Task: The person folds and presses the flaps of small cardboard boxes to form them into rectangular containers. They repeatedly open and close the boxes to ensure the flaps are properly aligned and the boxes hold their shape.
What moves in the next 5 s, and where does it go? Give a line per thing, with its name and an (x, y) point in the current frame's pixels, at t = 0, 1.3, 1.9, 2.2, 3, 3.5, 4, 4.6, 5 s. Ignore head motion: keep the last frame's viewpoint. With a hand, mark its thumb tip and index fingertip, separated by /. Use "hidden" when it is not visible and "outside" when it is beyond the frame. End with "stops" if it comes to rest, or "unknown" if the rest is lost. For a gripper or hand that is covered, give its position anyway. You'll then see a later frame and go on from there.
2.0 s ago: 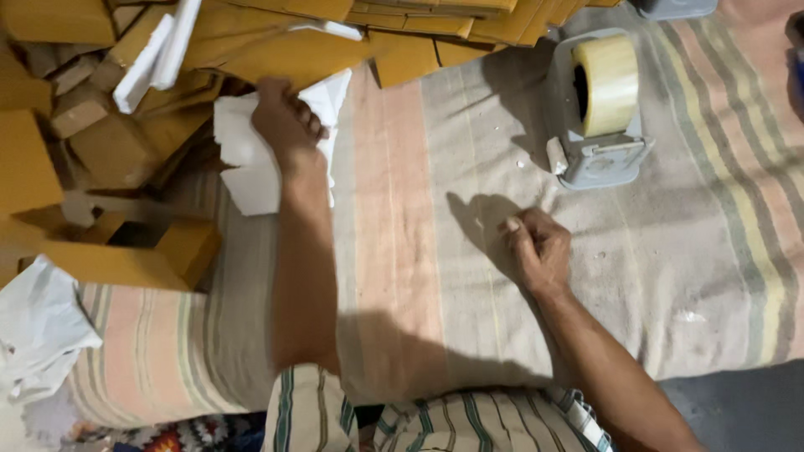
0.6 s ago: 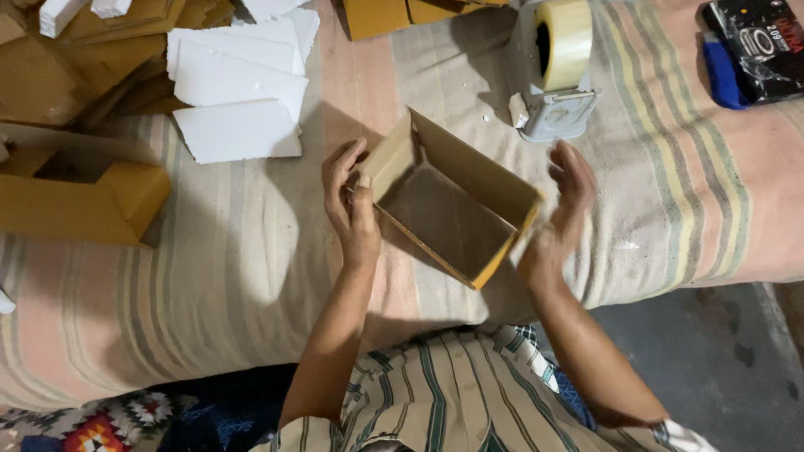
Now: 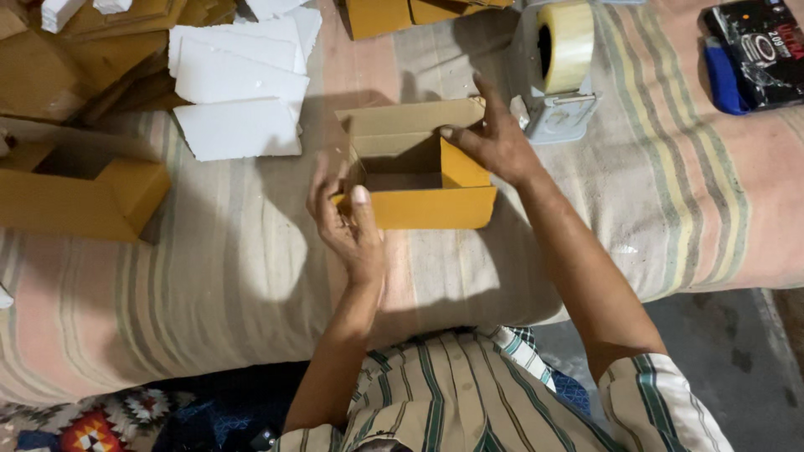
small yellow cardboard box: (418, 173) (431, 176) (435, 183) (429, 180) (441, 178) (435, 179) (432, 177) (429, 177) (440, 176)
left hand: (359, 189)/(344, 166) (385, 167)/(376, 135) (446, 134)/(434, 127) (393, 131)/(380, 139) (420, 129)/(407, 142) (394, 141)/(382, 133) (380, 140)/(372, 143) (380, 139)/(373, 142) (409, 130)/(401, 133)
right hand: (445, 132)/(482, 74) (393, 176)/(400, 132) (450, 140)/(469, 131) (457, 134)/(478, 126) (472, 127)/(492, 123) (473, 128)/(494, 119) (419, 139)/(433, 132) (434, 142)/(442, 124) (469, 127)/(495, 120)

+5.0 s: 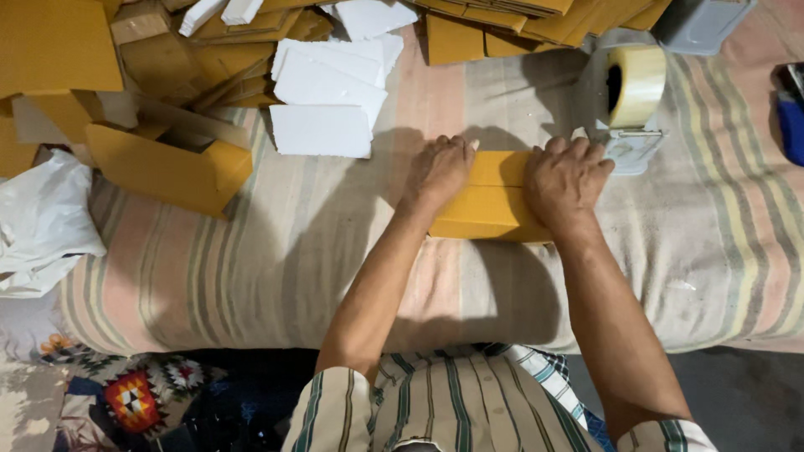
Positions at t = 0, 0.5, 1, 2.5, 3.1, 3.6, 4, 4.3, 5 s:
left hand: (476, 147)/(466, 150) (479, 174)/(472, 141) (481, 212)/(490, 160) (490, 193)/(473, 158) (483, 155)/(466, 144) (477, 180)/(446, 148) (462, 168)/(441, 145) (462, 170)/(432, 149) (466, 170)/(439, 148)
right hand: (534, 150)/(559, 147) (537, 157)/(557, 137) (499, 210)/(498, 164) (496, 200)/(514, 156) (511, 149)/(525, 152) (526, 169)/(549, 139) (514, 168)/(537, 154) (515, 157)/(541, 154) (493, 175)/(545, 158)

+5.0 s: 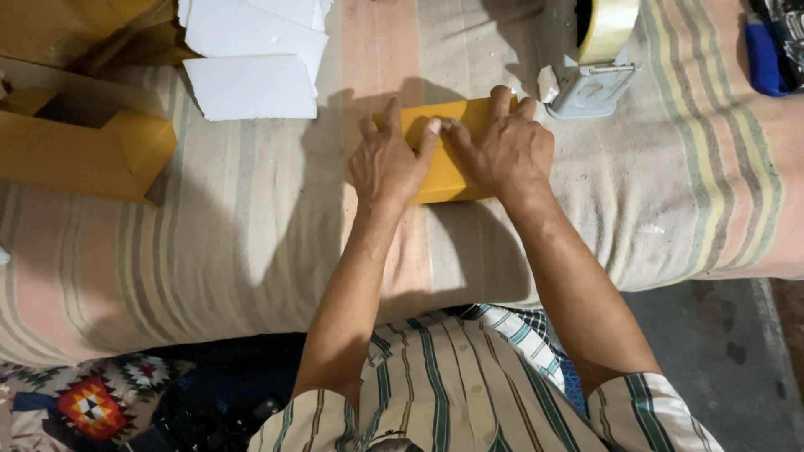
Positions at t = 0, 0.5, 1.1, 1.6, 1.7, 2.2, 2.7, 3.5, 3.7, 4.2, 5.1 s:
small yellow cardboard box: (446, 151) (447, 152) (452, 146) (455, 145) (452, 148) (453, 147) (451, 150) (451, 133) (453, 151) (458, 172) (456, 167)
left hand: (424, 121)/(391, 97) (418, 122)/(391, 98) (451, 135)/(411, 98) (450, 118)/(421, 107) (444, 112)/(418, 108) (437, 115)/(418, 111) (430, 116)/(407, 92) (401, 166)/(373, 117) (349, 163)/(365, 146) (392, 191)/(379, 145) (423, 174)/(395, 145)
right hand: (454, 125)/(509, 102) (471, 112)/(505, 102) (463, 104)/(499, 82) (466, 124)/(506, 96) (468, 116)/(502, 101) (460, 121)/(500, 99) (479, 112)/(507, 101) (541, 127)/(532, 94) (564, 150)/(538, 127) (519, 146)/(531, 112) (498, 183)/(515, 160)

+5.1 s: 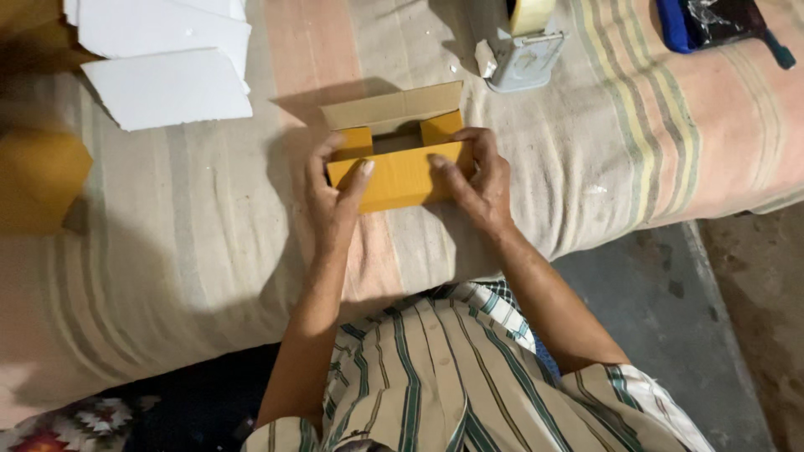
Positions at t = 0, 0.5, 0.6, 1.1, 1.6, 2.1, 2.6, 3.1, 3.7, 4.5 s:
left hand: (367, 165)/(332, 137) (380, 169)/(351, 128) (371, 167)/(346, 127) (352, 148)/(324, 130) (394, 117)/(388, 108) (364, 109)/(356, 124) (385, 115)/(371, 121) (377, 114)/(370, 120) (388, 121)/(384, 108) (373, 203)/(354, 133)
right hand: (445, 165)/(459, 139) (438, 144)/(465, 97) (407, 150)/(434, 107) (378, 149)/(392, 109) (407, 118)/(427, 101) (373, 112)/(393, 121) (406, 114)/(428, 105) (407, 114)/(420, 116) (411, 115)/(425, 99) (428, 198)/(431, 115)

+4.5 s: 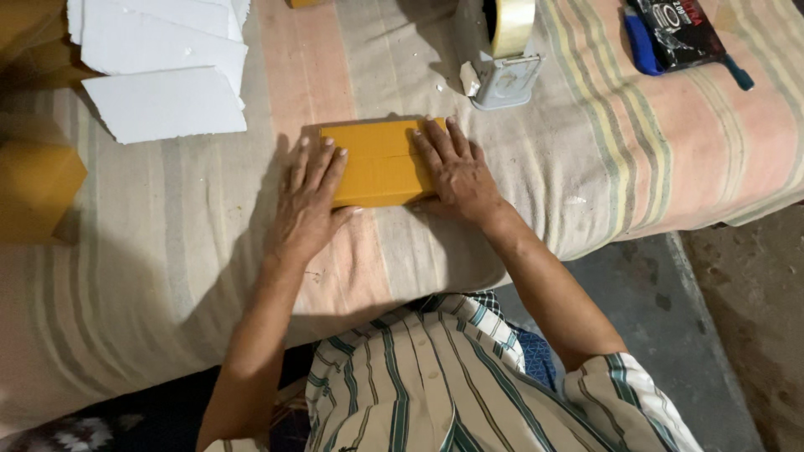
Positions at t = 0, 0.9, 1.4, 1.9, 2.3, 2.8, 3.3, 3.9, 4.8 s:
left hand: (361, 214)/(343, 146) (368, 144)/(344, 130) (344, 134)/(331, 137) (362, 130)/(350, 128) (370, 130)/(368, 119) (376, 126)/(362, 119) (374, 194)/(360, 152) (370, 218)/(359, 156) (373, 186)/(357, 145)
right hand: (415, 210)/(417, 130) (392, 150)/(416, 111) (373, 130)/(391, 129) (378, 141)/(390, 141) (374, 127)/(380, 120) (378, 138)/(400, 117) (380, 214)/(398, 132) (408, 213)/(397, 131) (409, 205)/(403, 132)

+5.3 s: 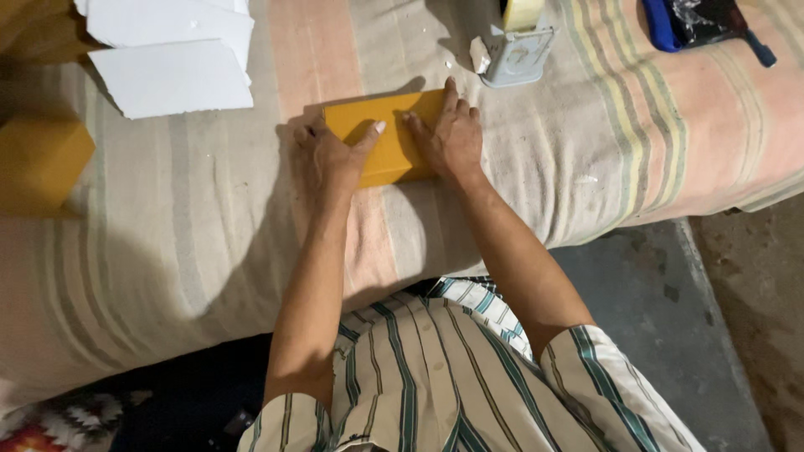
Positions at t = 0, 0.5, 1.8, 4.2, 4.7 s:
left hand: (381, 125)/(311, 108) (369, 138)/(322, 115) (323, 131)/(315, 110) (354, 115)/(347, 116) (260, 126)/(255, 109)
right hand: (407, 116)/(457, 75) (434, 114)/(465, 77) (390, 106)/(410, 75) unknown

